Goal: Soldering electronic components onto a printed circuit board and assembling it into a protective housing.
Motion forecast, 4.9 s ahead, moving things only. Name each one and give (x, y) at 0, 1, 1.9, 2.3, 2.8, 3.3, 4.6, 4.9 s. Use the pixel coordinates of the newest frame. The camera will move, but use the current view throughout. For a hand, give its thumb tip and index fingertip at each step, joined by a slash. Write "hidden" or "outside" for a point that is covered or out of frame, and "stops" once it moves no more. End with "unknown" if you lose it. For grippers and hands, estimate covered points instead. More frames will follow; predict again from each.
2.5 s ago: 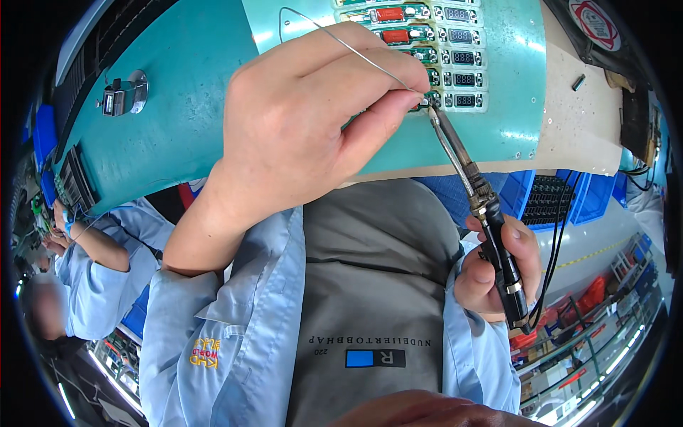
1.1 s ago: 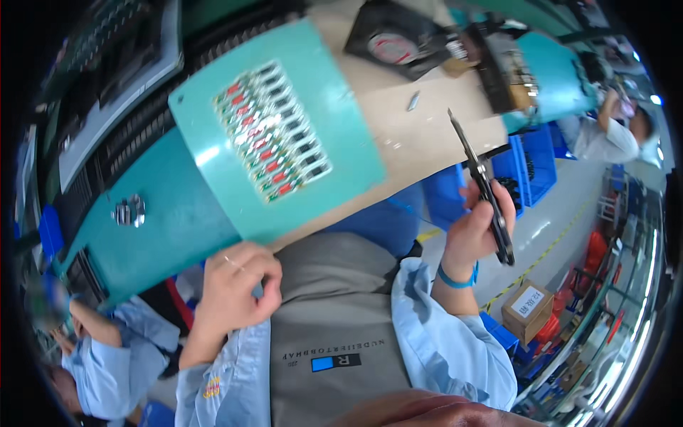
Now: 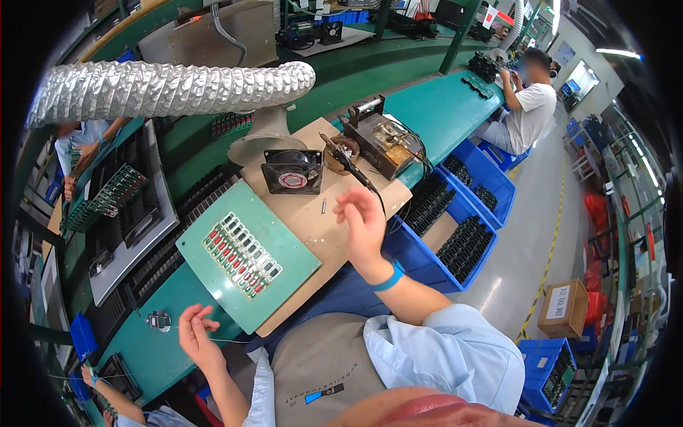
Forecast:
solder wire: (219, 339) hidden (249, 359) (254, 310) (258, 269) (257, 278) (227, 287) (224, 287)
green fixture with orange hinged lid: (245, 256) (228, 280) (250, 322) (226, 282) (232, 256) stops
green circuit board panel: (242, 254) (224, 284) hidden hidden hidden hidden hidden hidden
left hand: (192, 317)/(194, 304) (195, 328)/(181, 310) (263, 339)/(268, 335) (257, 301)/(263, 293) (265, 275)/(266, 269) (276, 285)/(266, 267) (243, 300)/(234, 299) (244, 299)/(231, 300)
right hand: (346, 206)/(346, 193) (304, 270)/(289, 253) (329, 297)/(309, 281) (300, 248)/(285, 244) (302, 226)/(292, 225) (301, 231)/(294, 224) (291, 262)/(289, 256) (290, 263)/(283, 256)

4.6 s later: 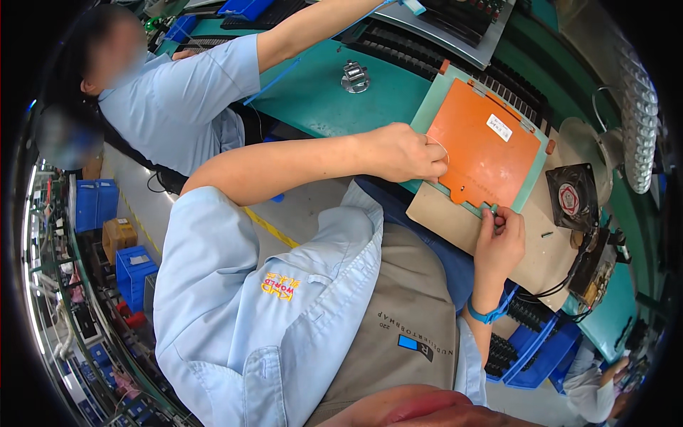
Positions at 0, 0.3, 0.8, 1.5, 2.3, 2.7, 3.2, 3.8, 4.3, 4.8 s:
solder wire: (441, 149) (441, 147) (340, 66) (339, 93) (415, 19) outside (468, 10) (466, 18) (419, 55) (409, 89)
green fixture with orange hinged lid: (482, 147) (481, 146) (474, 145) (475, 143) (493, 137) (498, 137) (492, 146) (487, 148) (479, 139) (479, 139)
green circuit board panel: hidden hidden hidden hidden (461, 160) (481, 145) (481, 145) (481, 145) (472, 136) (477, 141)
left hand: (433, 172)/(432, 162) (436, 173)/(430, 160) (364, 84)/(359, 62) (363, 109)/(361, 75) (438, 134)/(450, 110) (487, 33)/(473, 31) (479, 27)/(472, 28) (475, 39)/(473, 40) (434, 88)/(449, 89) (416, 114)/(434, 118)
right hand: (490, 216)/(497, 213) (489, 215)/(496, 208) (489, 220)/(493, 210) (473, 213)/(482, 200) (498, 188)/(499, 183) (499, 191)/(513, 170) (503, 200)/(517, 180) (501, 201)/(519, 179) (479, 178)/(487, 124) (479, 170)/(479, 123)

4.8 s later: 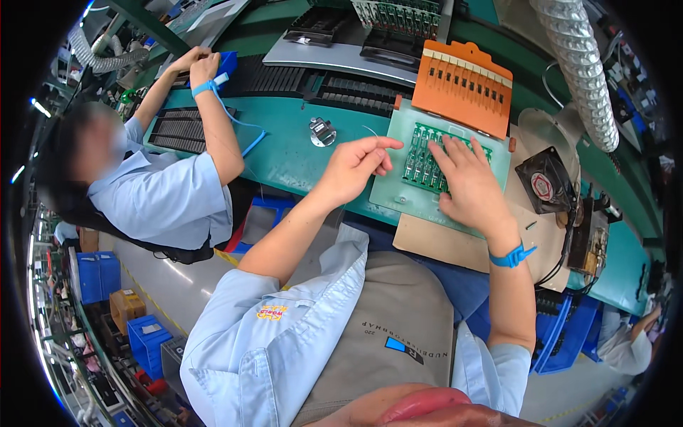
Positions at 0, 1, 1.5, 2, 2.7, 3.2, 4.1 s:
solder wire: (370, 131) hidden hidden (234, 5) hidden hidden hidden
green circuit board panel: (443, 162) (458, 215) (423, 150) (295, 2) (321, 2) outside hidden
left hand: (382, 154)/(399, 152) (421, 172)/(427, 183) (381, 120)/(382, 121) (269, 4)/(269, 0) outside outside outside
right hand: (452, 188)/(440, 146) (482, 213)/(478, 217) (475, 217)/(478, 214) (488, 228)/(490, 212) (485, 237)/(484, 220) (483, 232)/(481, 213) (477, 235)/(477, 220)

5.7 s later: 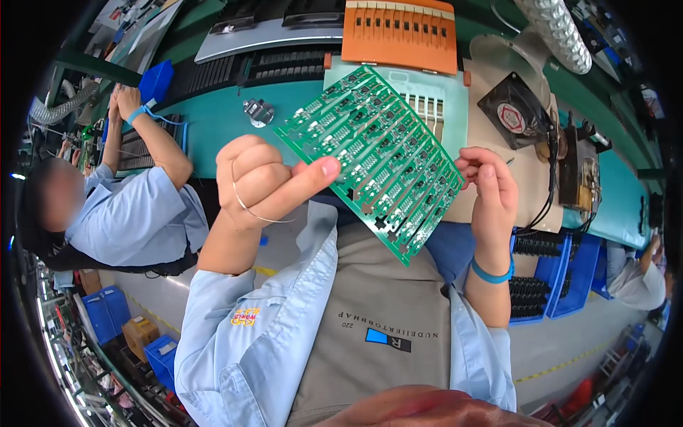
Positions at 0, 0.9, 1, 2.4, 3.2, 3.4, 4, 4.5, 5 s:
solder wire: (248, 209) (318, 121) (318, 118) (313, 91) (304, 91) (299, 95) (314, 100) (332, 105) (326, 118)
green circuit board panel: (376, 158) (418, 146) (424, 145) (423, 138) (416, 120) (414, 122) (403, 119) (402, 118) (397, 121)
left hand: (315, 149)/(335, 158) (346, 132)/(360, 127) (350, 136)/(361, 131) (331, 103)/(336, 112) (315, 105)/(332, 108) (311, 108)/(328, 109) (319, 125)/(340, 125) (335, 127)/(350, 114) (336, 138)/(349, 117)
right hand: (468, 170)/(462, 156) (453, 198)/(449, 190) (455, 196)/(452, 189) (481, 162)/(467, 165) (465, 149)/(452, 147) (462, 153)/(450, 151) (453, 162)/(449, 165) (445, 160)/(454, 153) (442, 160)/(449, 153)

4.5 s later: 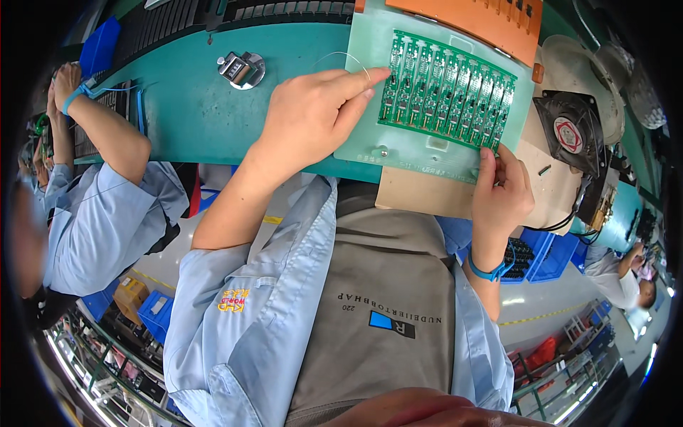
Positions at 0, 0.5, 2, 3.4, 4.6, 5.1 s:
solder wire: (356, 61) (344, 77) hidden hidden hidden hidden
green fixture with orange hinged lid: (440, 94) (440, 94) (459, 100) (443, 105) (448, 99) (449, 101)
left hand: (359, 94)/(382, 78) (355, 106)/(378, 80) outside (410, 144)/(402, 120) (387, 94)/(362, 81) (381, 86)/(358, 66)
right hand: (486, 152)/(497, 147) (482, 151)/(493, 146) (474, 159)/(477, 153) (477, 177)/(479, 167) (392, 132)/(395, 117) (389, 112)/(399, 106)

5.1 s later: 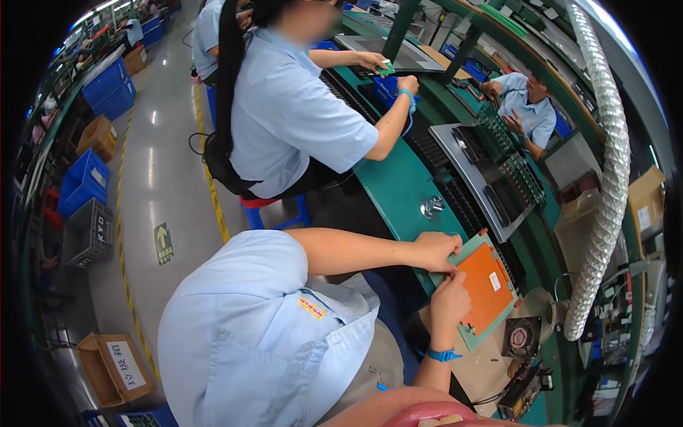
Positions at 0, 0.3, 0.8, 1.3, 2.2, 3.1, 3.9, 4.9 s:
green fixture with orange hinged lid: (478, 288) (478, 288) (475, 287) (472, 289) (503, 306) (477, 288) (475, 294) (475, 294)
green circuit board panel: hidden hidden hidden hidden (507, 296) (482, 286) (481, 293) (481, 293)
left hand: (451, 268)/(451, 252) (447, 266)/(444, 257) (447, 258)/(444, 252) (443, 256)/(441, 249) (463, 300)/(462, 300) (443, 270)/(444, 268) (438, 288)/(451, 277) (449, 306)/(461, 304)
right hand: (449, 278)/(454, 279) (446, 273)/(450, 278) (436, 304)/(445, 295) (484, 338)/(488, 332) (524, 335)/(519, 319) (496, 320)/(496, 308) (484, 331)/(498, 322) (457, 328)/(455, 331)

